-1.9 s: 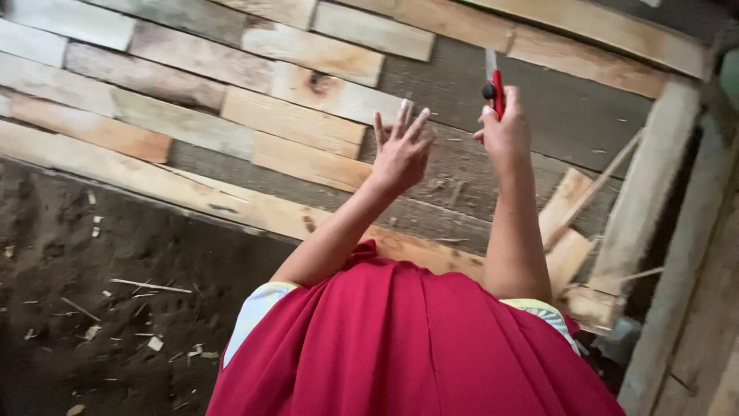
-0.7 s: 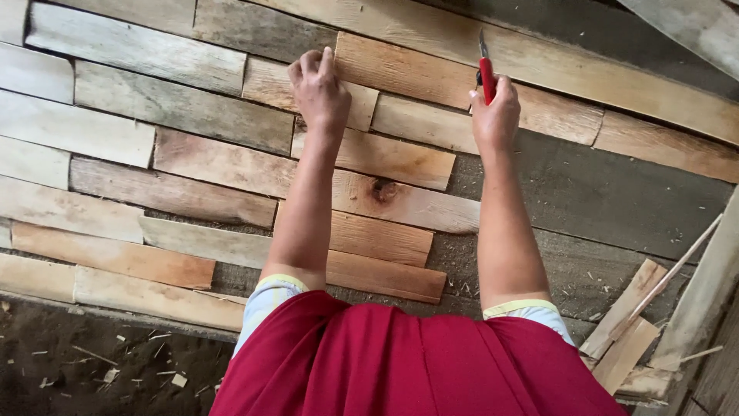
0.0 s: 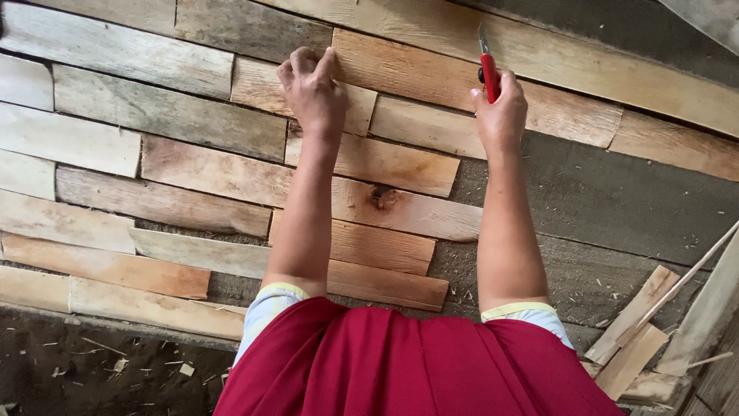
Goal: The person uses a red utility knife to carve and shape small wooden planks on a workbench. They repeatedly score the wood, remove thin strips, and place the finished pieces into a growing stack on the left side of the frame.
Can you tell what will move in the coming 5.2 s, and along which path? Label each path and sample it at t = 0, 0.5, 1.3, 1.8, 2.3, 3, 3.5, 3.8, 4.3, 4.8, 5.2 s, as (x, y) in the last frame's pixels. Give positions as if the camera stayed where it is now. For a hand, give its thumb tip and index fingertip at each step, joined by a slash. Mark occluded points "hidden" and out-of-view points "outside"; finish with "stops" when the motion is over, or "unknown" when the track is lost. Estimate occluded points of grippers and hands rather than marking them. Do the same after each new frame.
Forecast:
red utility knife: (490, 75) (488, 73) (543, 93) (551, 112) (548, 114) (584, 168) (610, 257) (644, 304) (667, 327) outside (701, 269)
short tan wooden plank: (630, 359) (630, 359) (630, 359) (630, 359) (630, 359) (630, 359) (630, 359) (630, 359) (622, 356) (688, 340) (623, 274)
left hand: (331, 64)/(337, 57) (338, 57)/(337, 47) (397, 84)/(424, 53) (486, 109)/(499, 78) (483, 111)/(500, 80) (494, 193)/(518, 171) (531, 302)/(539, 293) (567, 344)/(568, 336) (592, 341)/(597, 328) (636, 354)/(649, 328) (594, 276)/(608, 263)
right hand: (473, 91)/(486, 77) (473, 90)/(487, 74) (535, 101)/(541, 97) (536, 123)/(562, 107) (536, 123)/(562, 108) (571, 174)/(581, 177) (603, 268)/(609, 265) (636, 320)/(653, 312) (638, 346)/(674, 334) outside (677, 271)/(670, 272)

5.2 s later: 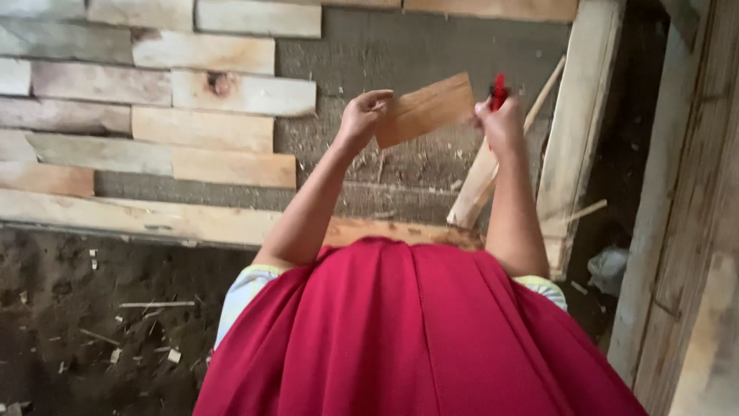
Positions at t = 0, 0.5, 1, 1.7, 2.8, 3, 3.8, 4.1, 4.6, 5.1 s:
red utility knife: (499, 96) (503, 91) (464, 71) (454, 105) (451, 101) (451, 102) (450, 111) (454, 106) (451, 101) (450, 107)
short tan wooden plank: (425, 110) (428, 80) (421, 115) (427, 125) stops
left hand: (386, 108)/(393, 93) (383, 81)/(389, 69) (398, 138)/(397, 131) (421, 163)/(434, 124) (423, 167)/(436, 121) (424, 165)/(438, 120) (419, 170)/(433, 127) (418, 170)/(434, 127) (422, 164)/(438, 122) (422, 166)/(436, 121)
right hand: (479, 102)/(480, 109) (487, 75)/(493, 86) (448, 66)/(459, 68) (441, 110)/(455, 109) (442, 120)/(463, 98) (442, 122)/(461, 104) (443, 128)/(457, 118) (437, 123)/(460, 111) (441, 123)/(463, 98) (446, 128)/(460, 106)

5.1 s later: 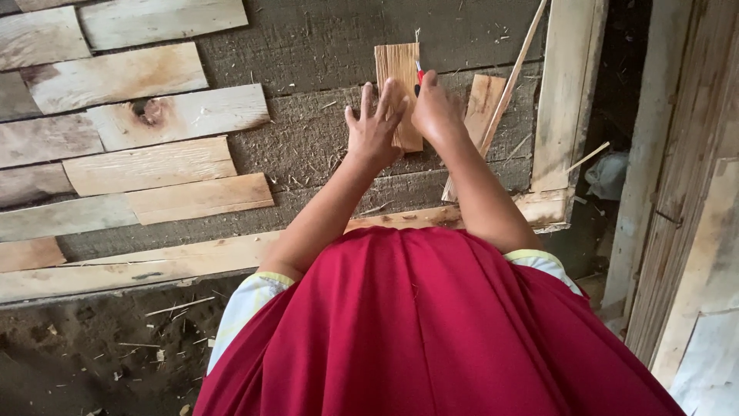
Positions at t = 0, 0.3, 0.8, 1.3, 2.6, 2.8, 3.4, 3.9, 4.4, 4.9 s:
red utility knife: (420, 79) (420, 84) (420, 100) (421, 108) (438, 177) (435, 141) (423, 117) (423, 135) (425, 153) (438, 169)
left hand: (402, 153)/(407, 98) (403, 154)/(408, 97) (399, 153)/(408, 98) (405, 154)/(408, 97) (389, 147)/(406, 100) (380, 141)/(396, 106) (394, 150)/(405, 106) (400, 148)/(405, 103) (400, 148)/(405, 103) (393, 118)/(390, 88)
right hand: (420, 105)/(432, 74) (421, 112)/(431, 84) (423, 128)/(430, 102) (424, 140)/(430, 109) (440, 198)/(442, 180) (428, 159)/(439, 146) (416, 131)/(432, 110) (425, 154)/(435, 125) (427, 182)/(436, 149) (432, 179)/(442, 167)

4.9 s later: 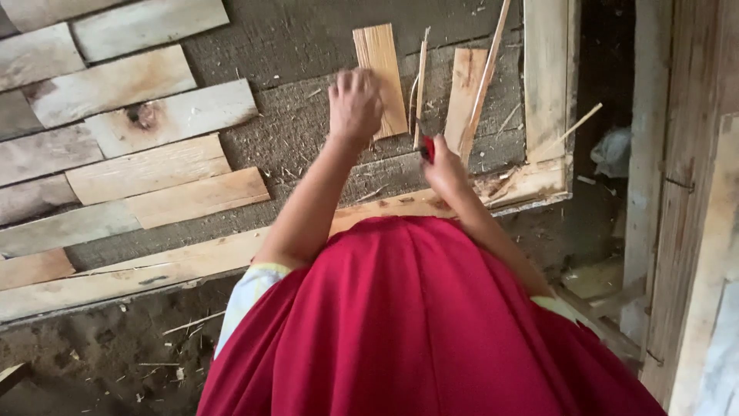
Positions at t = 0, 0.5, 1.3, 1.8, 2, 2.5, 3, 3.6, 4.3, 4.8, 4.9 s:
red utility knife: (427, 148) (420, 124) outside outside outside outside outside (392, 16) (428, 97) (485, 115) (485, 118)
short tan wooden plank: (380, 81) (379, 78) outside outside outside outside outside (278, 8) stops
long thin wood strip: (486, 76) (486, 76) (486, 76) (486, 76) (486, 76) (486, 76) (486, 76) (486, 76) (486, 76) (499, 85) (514, 79)
left hand: (377, 101)/(371, 71) (346, 41)/(361, 33) (288, 32)/(259, 5) (283, 30)/(256, 3) (282, 29)/(254, 3) (282, 29)/(253, 2) (282, 27)/(253, 0) (294, 38)/(271, 11) (410, 154)/(413, 140) (440, 163)/(436, 152) (445, 167)/(438, 151)
right hand: (422, 159)/(431, 146) (411, 134)/(416, 124) outside outside outside outside outside (373, 22)/(390, 30) (429, 110)/(436, 94) (469, 139)/(478, 123) (469, 139)/(477, 123)

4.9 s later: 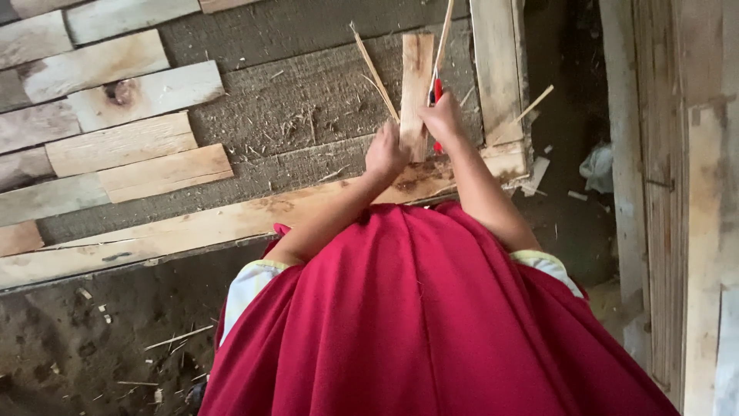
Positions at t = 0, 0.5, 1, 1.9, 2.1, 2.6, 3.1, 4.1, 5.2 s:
red utility knife: (436, 96) (448, 87) (382, 86) (539, 184) (516, 185) (513, 164) (528, 138) (438, 138) (438, 138)
long narrow pale wooden plank: (415, 97) (420, 86) (321, 96) (326, 100) stops
long thin wood strip: (443, 40) (458, 16) (350, 18) (605, 158) (548, 184) (551, 209) hidden hidden hidden
thin tan wood sliver: (375, 74) (375, 74) (356, 67) hidden hidden hidden hidden hidden hidden
short pale wood stick: (533, 104) (533, 104) (533, 104) (533, 104) (533, 104) (510, 113) hidden hidden hidden
left hand: (404, 149)/(396, 133) (410, 142)/(408, 140) (343, 142)/(323, 125) (425, 204)/(438, 180) (451, 200)/(465, 181) (465, 172)/(468, 168) (483, 193)/(485, 184) (321, 186)/(305, 154) (332, 182)/(308, 152)
right hand: (421, 116)/(431, 103) (430, 99)/(446, 83) (379, 93)/(383, 72) (517, 184)/(537, 190) (504, 189)/(531, 199) (510, 170)/(530, 161) (530, 149)/(539, 143) (385, 147)/(389, 145) (368, 200)/(367, 175)

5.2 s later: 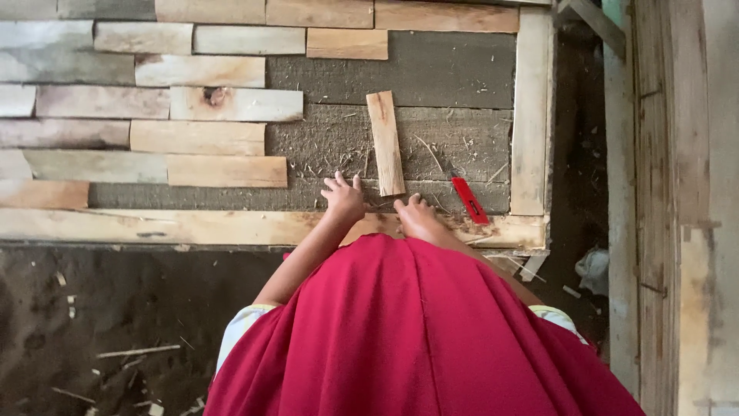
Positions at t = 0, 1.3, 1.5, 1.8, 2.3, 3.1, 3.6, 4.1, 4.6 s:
left hand: (368, 209)/(354, 179) (354, 193)/(353, 179) (355, 182)/(350, 177) (352, 190)/(352, 178) (349, 194)/(359, 174) (350, 190)/(357, 172) (354, 184)/(357, 173) stops

